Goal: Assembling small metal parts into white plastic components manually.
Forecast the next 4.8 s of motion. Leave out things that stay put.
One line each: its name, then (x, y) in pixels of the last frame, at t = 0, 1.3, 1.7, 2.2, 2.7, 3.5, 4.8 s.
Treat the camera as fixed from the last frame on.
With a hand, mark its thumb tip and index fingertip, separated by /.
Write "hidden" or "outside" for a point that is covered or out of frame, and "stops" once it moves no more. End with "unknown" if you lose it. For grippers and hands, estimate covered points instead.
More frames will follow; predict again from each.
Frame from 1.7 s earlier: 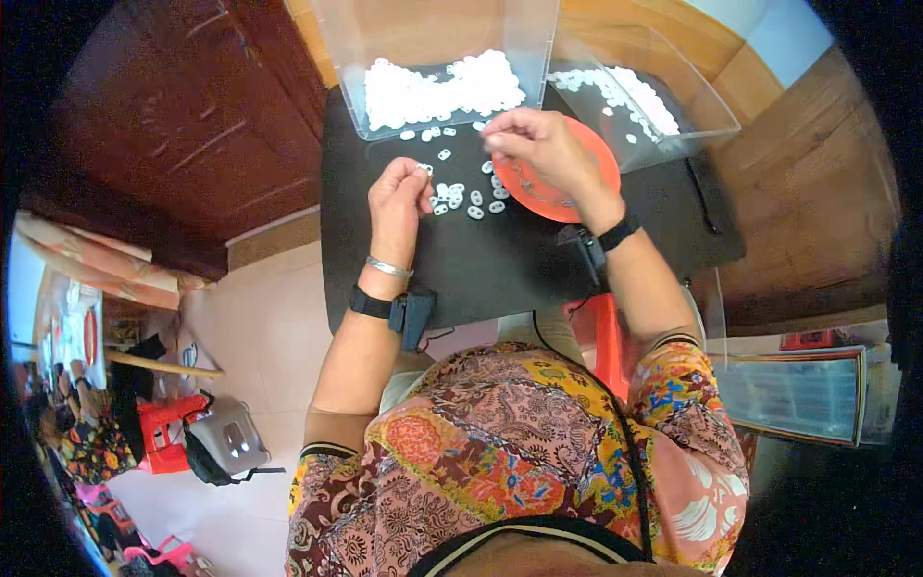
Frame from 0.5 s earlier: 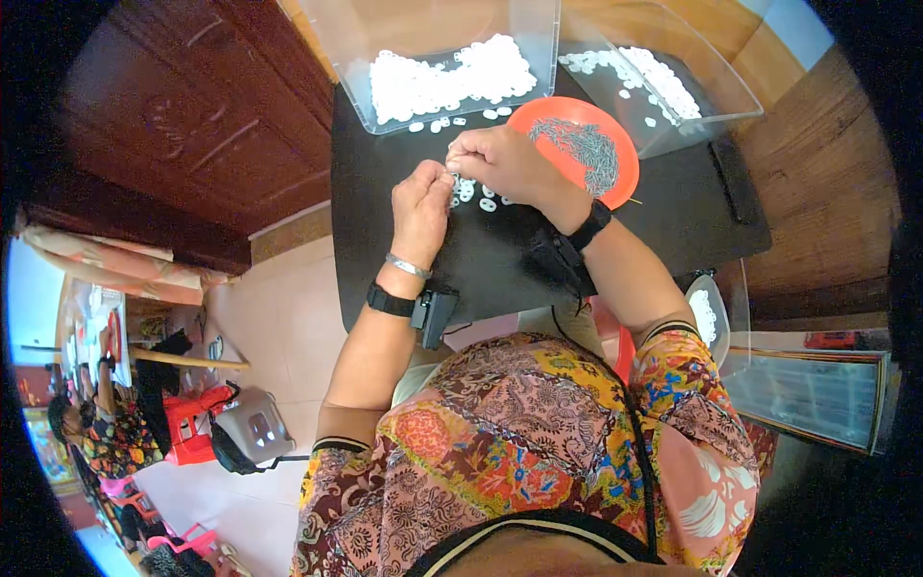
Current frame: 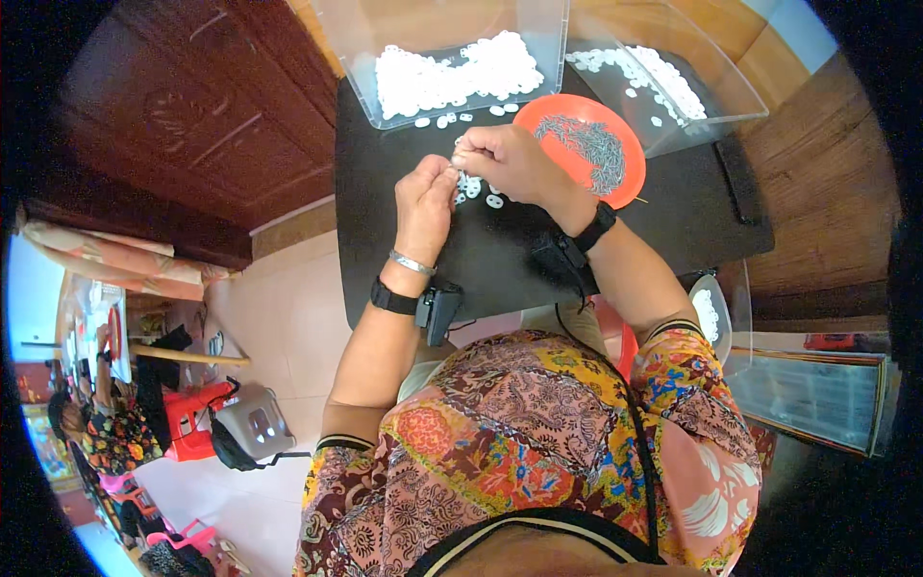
white oval two-hole plastic piece: (456, 167) (450, 166) (406, 153) (407, 153) (436, 159) (429, 157) (452, 167)
small thin metal pin: hidden (449, 160) (401, 146) (401, 144) (433, 150) (425, 149) hidden
left hand: (451, 169)/(455, 183) (445, 165)/(451, 176) (399, 155)/(409, 159) (400, 154)/(410, 159) (427, 159)/(438, 166) (418, 156)/(431, 162) (445, 168)/(453, 178)
right hand: (460, 159)/(465, 160) (467, 150)/(466, 151) (467, 187)/(464, 183) (475, 189)/(474, 177) (468, 136)/(456, 142) (455, 163)/(443, 149) (463, 142)/(455, 142)

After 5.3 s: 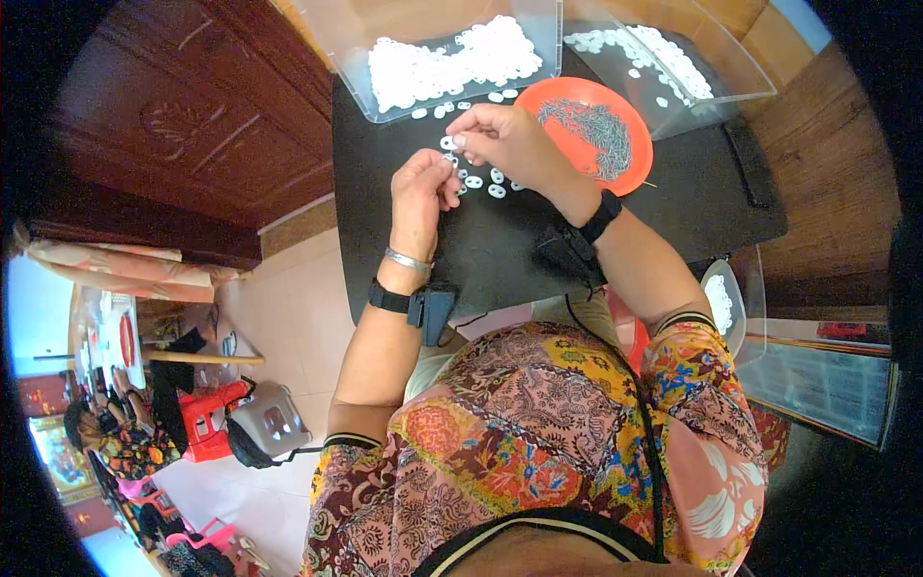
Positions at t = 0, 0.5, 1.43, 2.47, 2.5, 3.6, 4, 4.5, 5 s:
white oval two-hole plastic piece: (450, 159) (448, 160) (450, 162) (446, 152) (452, 140) hidden hidden hidden hidden
white oval two-hole plastic piece: hidden hidden hidden hidden hidden (456, 123) (438, 144) (447, 157) (445, 157)
left hand: (444, 161)/(452, 172) (443, 162)/(450, 172) (434, 155)/(453, 165) (425, 153)/(442, 163) (423, 152)/(440, 162) (392, 147)/(412, 152) (423, 145)/(445, 155) (440, 157)/(450, 166) (435, 155)/(443, 163)
right hand: (458, 138)/(451, 137) (455, 155)/(448, 147) (453, 172)/(443, 147) (452, 154)/(447, 138) (455, 146)/(449, 129) (465, 124)/(460, 122) (444, 144)/(446, 142) (456, 156)/(455, 153) (493, 118)/(490, 113)

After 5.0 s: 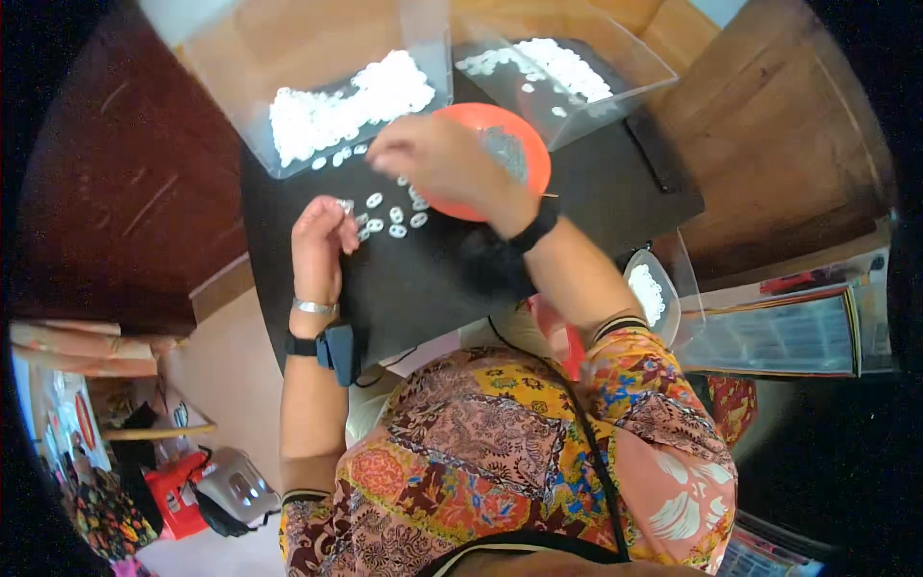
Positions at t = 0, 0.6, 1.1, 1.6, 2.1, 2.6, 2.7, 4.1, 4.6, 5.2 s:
right hand: (383, 161)/(381, 156) (448, 154)/(443, 152) (461, 150)/(453, 149) (459, 168)/(460, 166) (456, 165)/(462, 165) (472, 157)/(477, 155) (469, 163)/(473, 161) (339, 184)/(343, 191) (341, 195)/(345, 196) (342, 199)/(337, 191)

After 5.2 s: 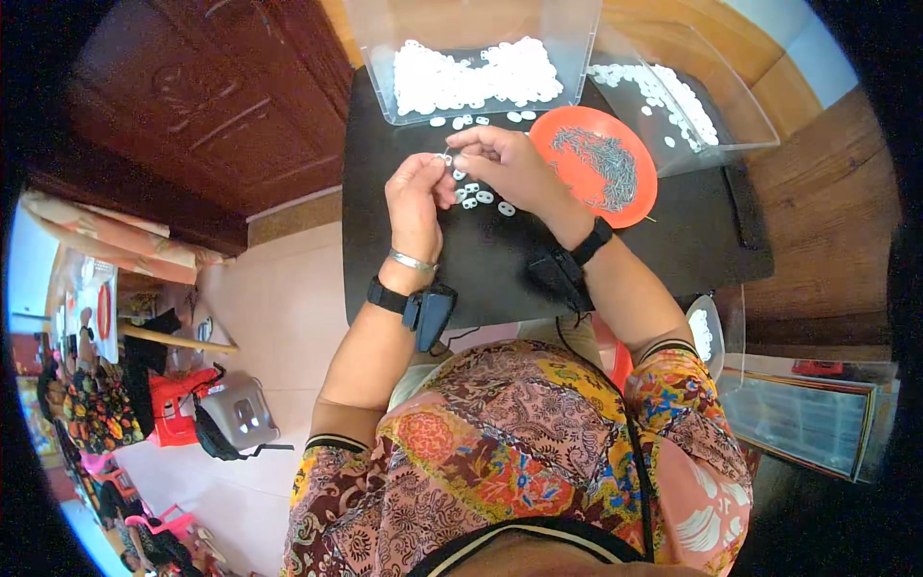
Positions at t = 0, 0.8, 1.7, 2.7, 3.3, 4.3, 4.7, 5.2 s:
white oval two-hole plastic piece: (446, 160) (459, 166) (401, 149) (443, 160) (460, 169) stops
small thin metal pin: (447, 151) (458, 159) (397, 142) (442, 152) (457, 162) hidden hidden hidden
left hand: (436, 160)/(446, 163) (458, 167)/(465, 181) (400, 151)/(412, 157) (438, 161)/(448, 173) (453, 171)/(461, 181) (443, 163)/(459, 181) (445, 159)/(463, 176) (443, 160)/(461, 172)
right hand: (460, 161)/(455, 152) (470, 157)/(469, 159) (469, 165)/(466, 160) (472, 145)/(466, 143) (471, 144)/(464, 141) (461, 176)/(460, 157) stops

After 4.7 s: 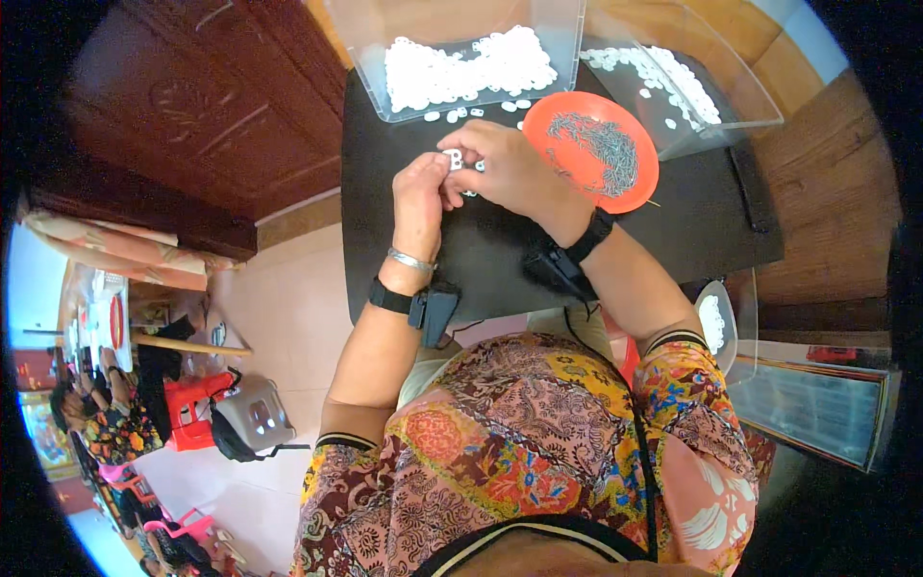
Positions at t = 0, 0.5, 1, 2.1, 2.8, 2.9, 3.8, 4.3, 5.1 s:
left hand: (439, 155)/(459, 170) (436, 155)/(456, 166) (440, 160)/(457, 172) (379, 149)/(397, 147) (403, 144)/(424, 149) (437, 150)/(458, 165) (450, 168)/(461, 176) (447, 163)/(456, 175) (455, 166)/(458, 186)
right hand: (452, 176)/(447, 148) (452, 173)/(446, 149) (453, 171)/(450, 156) (516, 124)/(508, 113) (476, 161)/(476, 162) (470, 152)/(471, 152) (472, 173)/(454, 160) (504, 140)/(496, 132) (565, 134)/(572, 136)

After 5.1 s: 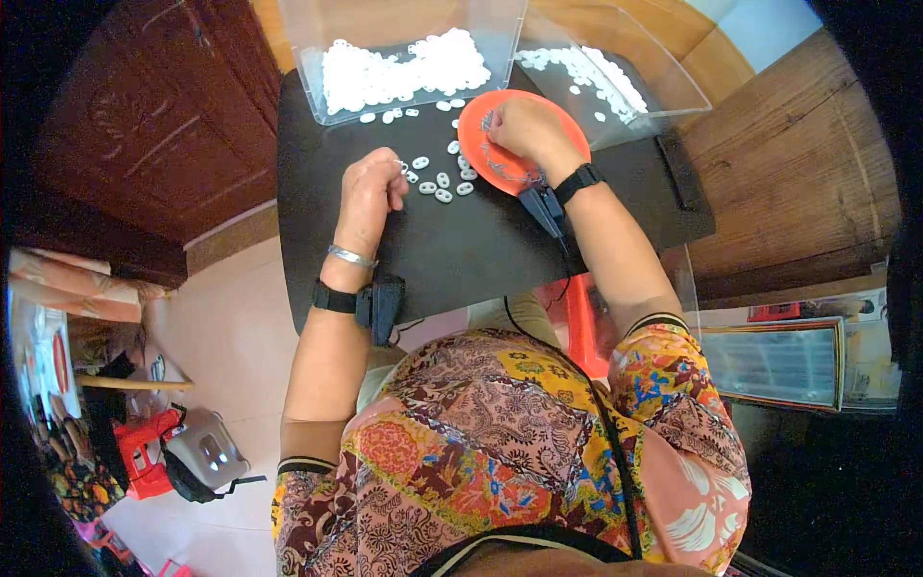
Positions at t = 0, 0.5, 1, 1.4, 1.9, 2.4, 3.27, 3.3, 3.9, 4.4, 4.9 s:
white oval two-hole plastic piece: (401, 164) (398, 167) (391, 158) (391, 156) (393, 163) (398, 165) (389, 163) (389, 163) (399, 169) (344, 148) (341, 147)
small thin metal pin: hidden hidden hidden hidden (395, 154) (396, 156) (389, 154) (389, 155) (396, 163) (341, 140) (337, 138)
left hand: (394, 164)/(397, 185) (392, 164)/(395, 184) (382, 158)/(392, 172) (387, 157)/(394, 171) (388, 167)/(394, 182) (394, 167)/(398, 184) (386, 168)/(389, 184) (384, 166)/(388, 182) (394, 170)/(396, 190) (340, 151)/(351, 161) (337, 150)/(348, 159)
right hand: (497, 131)/(504, 133) (506, 139)/(509, 133) (458, 122)/(447, 125) (400, 158)/(391, 158) (406, 143)/(396, 146) (406, 148)/(398, 154) (404, 149)/(394, 153) (404, 146)/(393, 150) (402, 159)/(403, 162) (413, 148)/(411, 144) (404, 168)/(389, 158)

